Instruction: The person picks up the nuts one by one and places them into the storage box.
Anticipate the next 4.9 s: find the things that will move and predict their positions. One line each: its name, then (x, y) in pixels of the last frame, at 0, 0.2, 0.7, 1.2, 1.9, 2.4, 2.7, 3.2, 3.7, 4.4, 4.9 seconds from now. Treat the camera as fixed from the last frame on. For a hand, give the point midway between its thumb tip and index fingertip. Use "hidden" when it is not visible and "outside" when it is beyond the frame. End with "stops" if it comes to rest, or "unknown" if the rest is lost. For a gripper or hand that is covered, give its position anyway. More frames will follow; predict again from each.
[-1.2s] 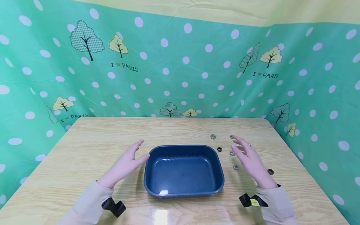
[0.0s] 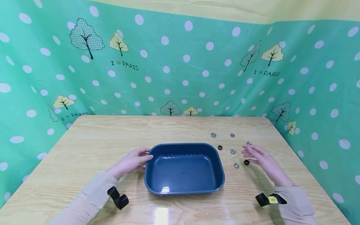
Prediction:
right hand: (245, 147) (246, 147) (258, 143) (266, 150) (270, 166) (271, 172) (271, 173) (271, 173) (271, 174) (270, 171) (271, 170)

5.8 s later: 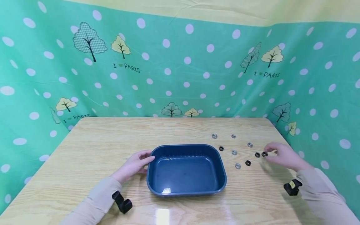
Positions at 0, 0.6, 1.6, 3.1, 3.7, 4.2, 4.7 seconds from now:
black hex nut: (264, 154) (245, 142) (195, 139) (166, 162) (167, 168) stops
right hand: (264, 156) (244, 143) (193, 141) (164, 166) (165, 170) stops

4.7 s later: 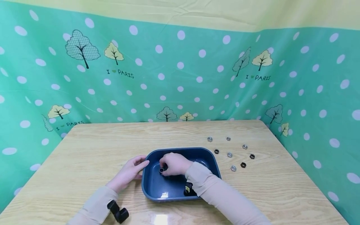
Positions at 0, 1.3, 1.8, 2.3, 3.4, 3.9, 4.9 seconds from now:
right hand: (160, 173) (159, 171) (163, 163) (175, 159) (220, 156) (228, 160) (232, 171)

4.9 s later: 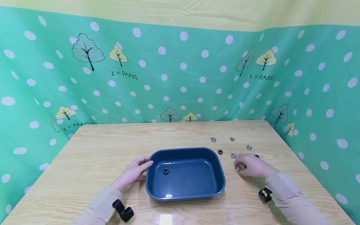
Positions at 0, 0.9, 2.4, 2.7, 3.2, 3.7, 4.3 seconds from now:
silver hex nut: (237, 169) (237, 169) (235, 162) (233, 160) (231, 156) (223, 151) (212, 149)
right hand: (235, 172) (236, 173) (235, 165) (234, 162) (231, 158) (223, 153) (211, 151)

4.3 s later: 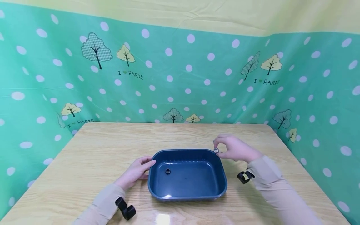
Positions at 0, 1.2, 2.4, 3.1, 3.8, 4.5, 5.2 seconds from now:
silver hex nut: (216, 151) (192, 152) (166, 165) (165, 176) (166, 180) (163, 182) (164, 184)
right hand: (215, 153) (190, 155) (164, 169) (162, 179) (164, 183) (162, 185) (162, 186)

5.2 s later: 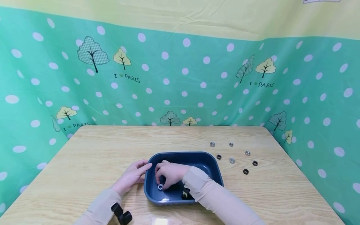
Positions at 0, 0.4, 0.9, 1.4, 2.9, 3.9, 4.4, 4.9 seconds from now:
right hand: (159, 189) (158, 189) (156, 182) (158, 173) (189, 166) (217, 166) (232, 163) (242, 164)

